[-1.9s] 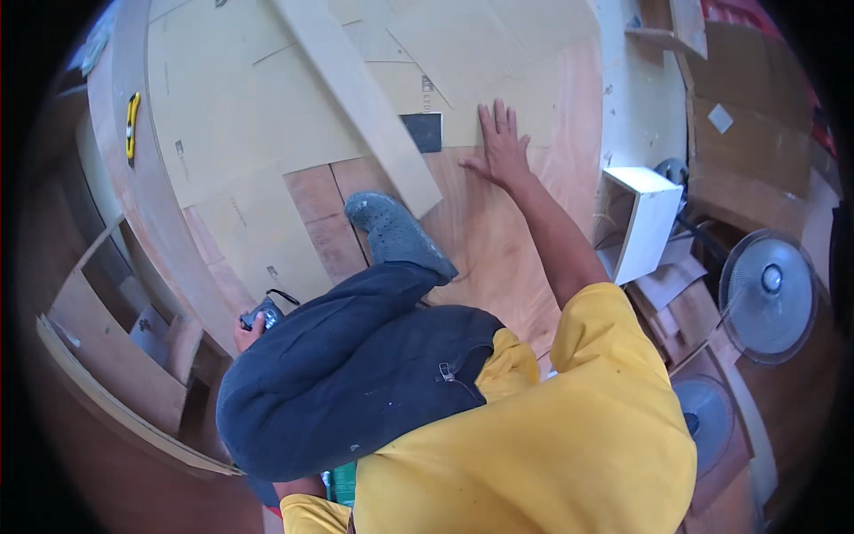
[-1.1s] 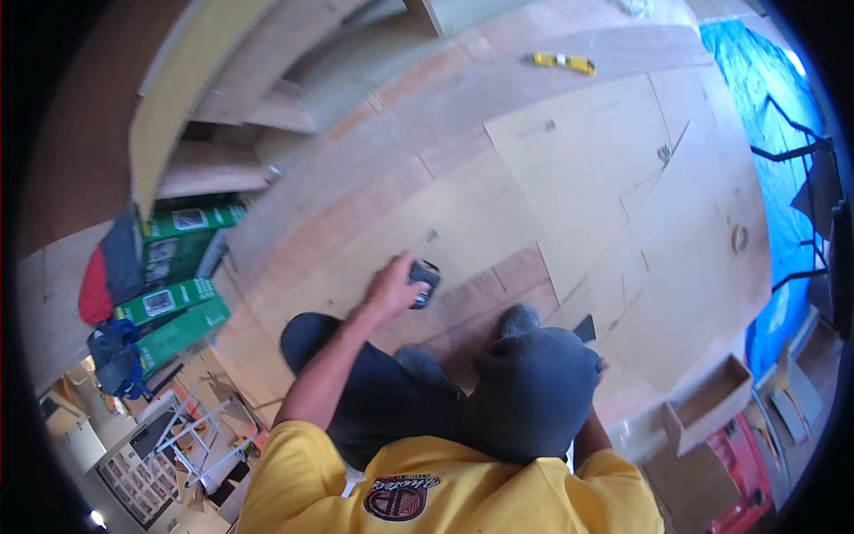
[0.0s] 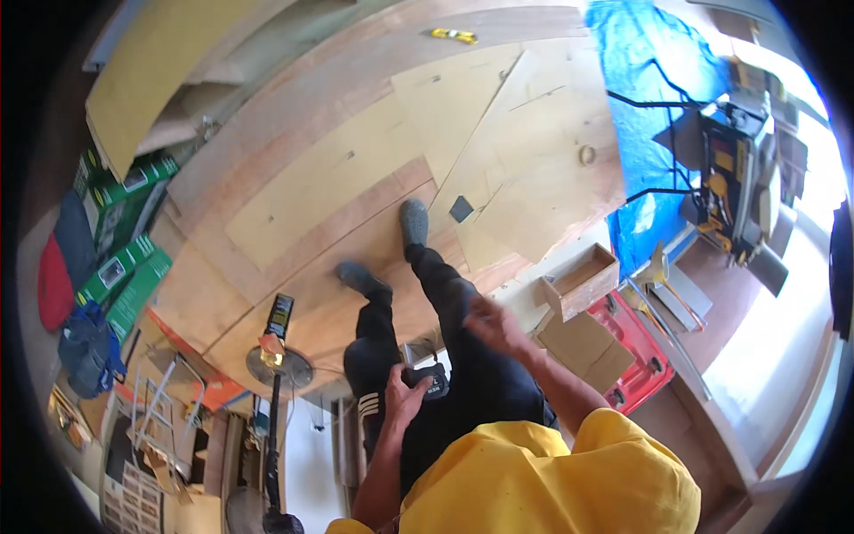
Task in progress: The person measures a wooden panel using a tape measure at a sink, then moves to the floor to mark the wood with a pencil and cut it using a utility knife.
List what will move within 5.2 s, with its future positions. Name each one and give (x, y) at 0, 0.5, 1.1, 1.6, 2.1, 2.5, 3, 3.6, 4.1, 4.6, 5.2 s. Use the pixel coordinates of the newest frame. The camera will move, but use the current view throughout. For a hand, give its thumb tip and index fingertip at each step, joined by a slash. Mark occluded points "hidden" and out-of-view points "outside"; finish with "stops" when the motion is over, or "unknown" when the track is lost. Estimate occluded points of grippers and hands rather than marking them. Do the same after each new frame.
black tape measure with green blade: (427, 382) (380, 414) (395, 419) (358, 387) (422, 365) (499, 338) (542, 296) (518, 328) (431, 364) (368, 219) (402, 132)
yellow pencil: hidden hidden hidden hidden (750, 175) (751, 175) (735, 185) (550, 353) (424, 382) (354, 220) (404, 141)
left hand: (429, 380)/(410, 367) (383, 403)/(386, 392) (386, 413)/(404, 405) (367, 382)/(345, 365) (441, 349)/(394, 322) (516, 336)/(484, 309) (556, 297)/(530, 270) (518, 328)/(503, 308) (414, 352)/(428, 341) (355, 217)/(367, 221) (302, 189)/(300, 189)
right hand: (465, 326)/(468, 303) (386, 441)/(374, 406) (386, 452)/(393, 414) (669, 237)/(666, 230) (740, 182)/(741, 180) (738, 175)/(738, 174) (724, 185)/(723, 184) (534, 344)/(533, 318) (432, 384)/(413, 346) (362, 234)/(358, 222) (411, 139)/(397, 130)

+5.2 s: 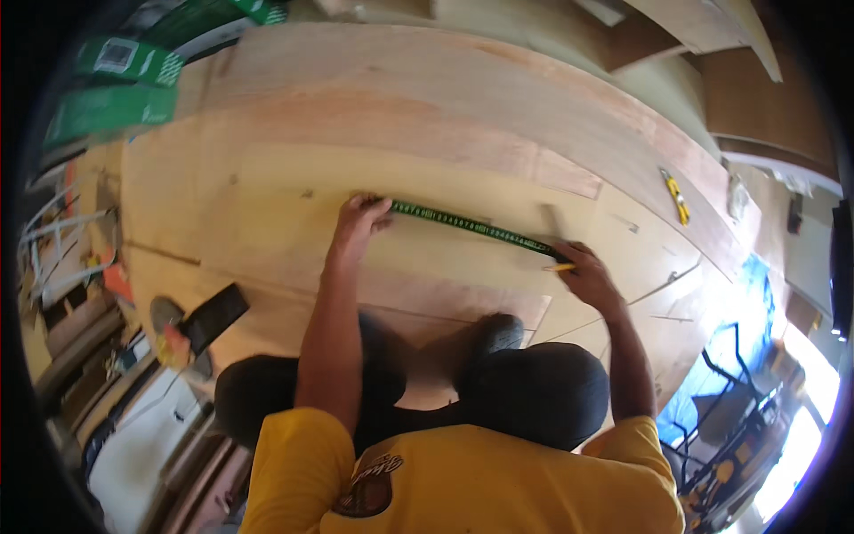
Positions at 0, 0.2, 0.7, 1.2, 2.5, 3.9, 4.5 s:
black tape measure with green blade: (571, 256) (622, 297) (588, 237) (576, 217) (572, 201) (621, 221) (600, 216)
yellow pencil: (559, 267) (624, 300) (580, 235) (564, 207) (547, 198) (593, 230) (570, 227)
left hand: (386, 198)/(383, 195) (324, 181)/(319, 178) (428, 239)/(411, 213) (443, 246)/(418, 205) (459, 227)/(449, 170) (446, 220)/(436, 160) (416, 214)/(408, 155)
right hand: (563, 270)/(557, 245) (616, 300)/(615, 281) (580, 243)/(577, 230) (565, 219)/(560, 211) (558, 202)/(553, 181) (605, 231)/(613, 208) (582, 227)/(588, 205)

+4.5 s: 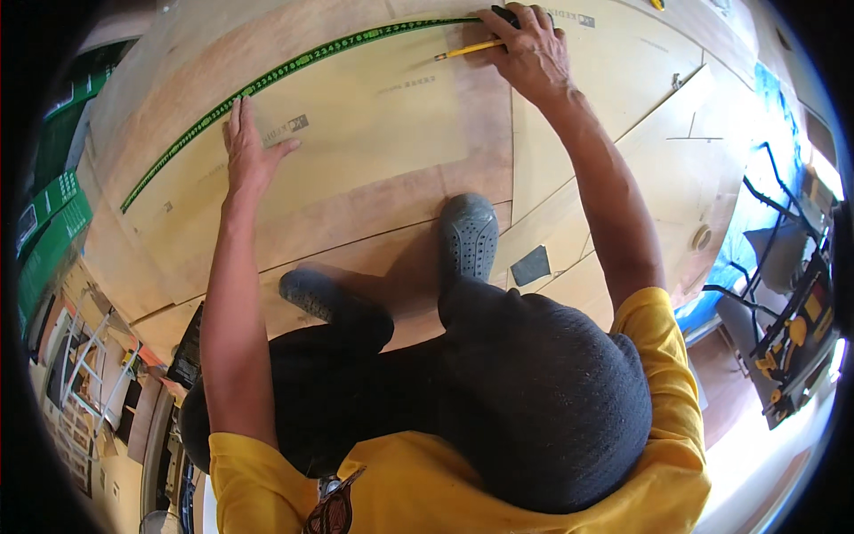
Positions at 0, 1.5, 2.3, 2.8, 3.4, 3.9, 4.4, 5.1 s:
black tape measure with green blade: (515, 20) (502, 21) (501, 21) (492, 33) (514, 47) stops
yellow pencil: (470, 49) (463, 51) (469, 45) (545, 33) (476, 61) stops
left hand: (291, 142)/(244, 95) (395, 105)/(367, 38) (398, 104)/(369, 41) (401, 103)/(371, 40) (396, 103)/(368, 39) stops
right hand: (495, 44)/(483, 12) (488, 47)/(480, 8) (485, 41)/(478, 5) (506, 19)/(499, 23) (444, 39)/(447, 34) (442, 37)/(446, 37) (440, 38)/(444, 39) (434, 33)/(444, 38)

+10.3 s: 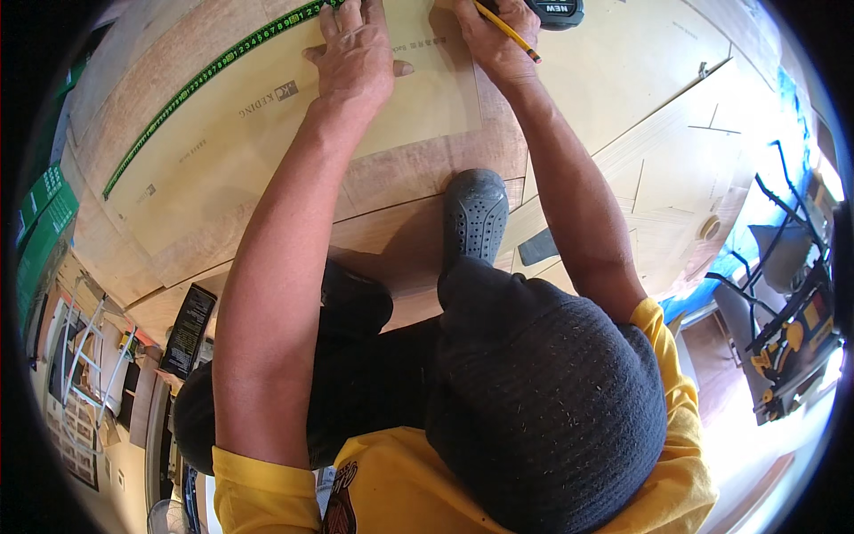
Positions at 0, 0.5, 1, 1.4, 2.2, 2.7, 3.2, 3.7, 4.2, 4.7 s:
black tape measure with green blade: (558, 11) (558, 11) (558, 11) (558, 11) (558, 11) (558, 11) (558, 11) outside outside (515, 104)
yellow pencil: (506, 28) (505, 28) (504, 28) (505, 28) (503, 27) (502, 26) (497, 24) (555, 37) (499, 2) (526, 123)
left hand: (400, 65)/outside (402, 66)/outside (398, 65)/outside (399, 65)/outside (397, 66)/outside (399, 61)/outside (400, 62)/outside (401, 64)/outside (403, 63)/(369, 2) (374, 142)/(327, 120)
right hand: outside outside outside outside outside outside outside/(461, 1) outside outside (506, 102)/(497, 79)

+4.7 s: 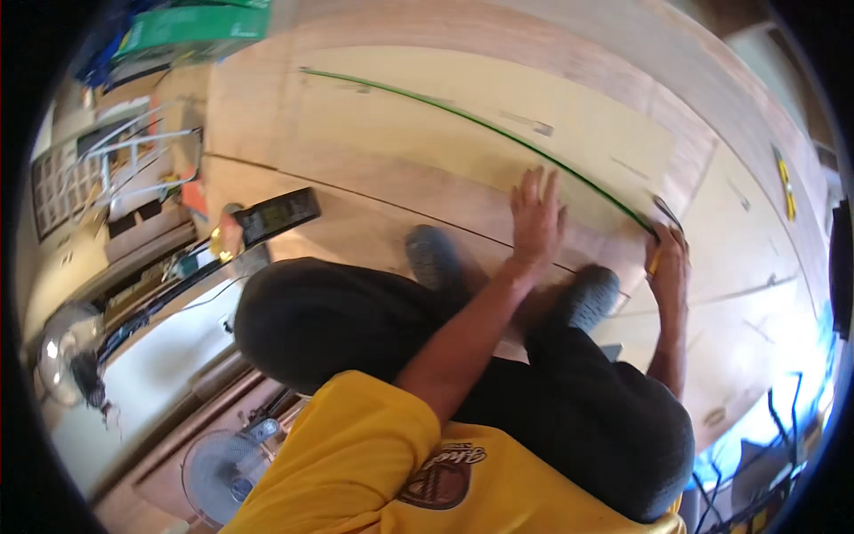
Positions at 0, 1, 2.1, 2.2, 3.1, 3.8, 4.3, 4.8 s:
black tape measure with green blade: (666, 240) (670, 258) (670, 252) (669, 251) (661, 253) (658, 252) (662, 252) (666, 253)
left hand: (559, 207)/(549, 169) (539, 200)/(526, 171) (541, 190)/(523, 161) (542, 190)/(523, 160) (598, 246)/(608, 221) (593, 249)/(606, 216) (595, 245)/(600, 212) (598, 244)/(603, 212)
right hand: (652, 238)/(654, 221) (657, 259)/(656, 243) (658, 252)/(656, 236) (657, 251)/(655, 235) stops

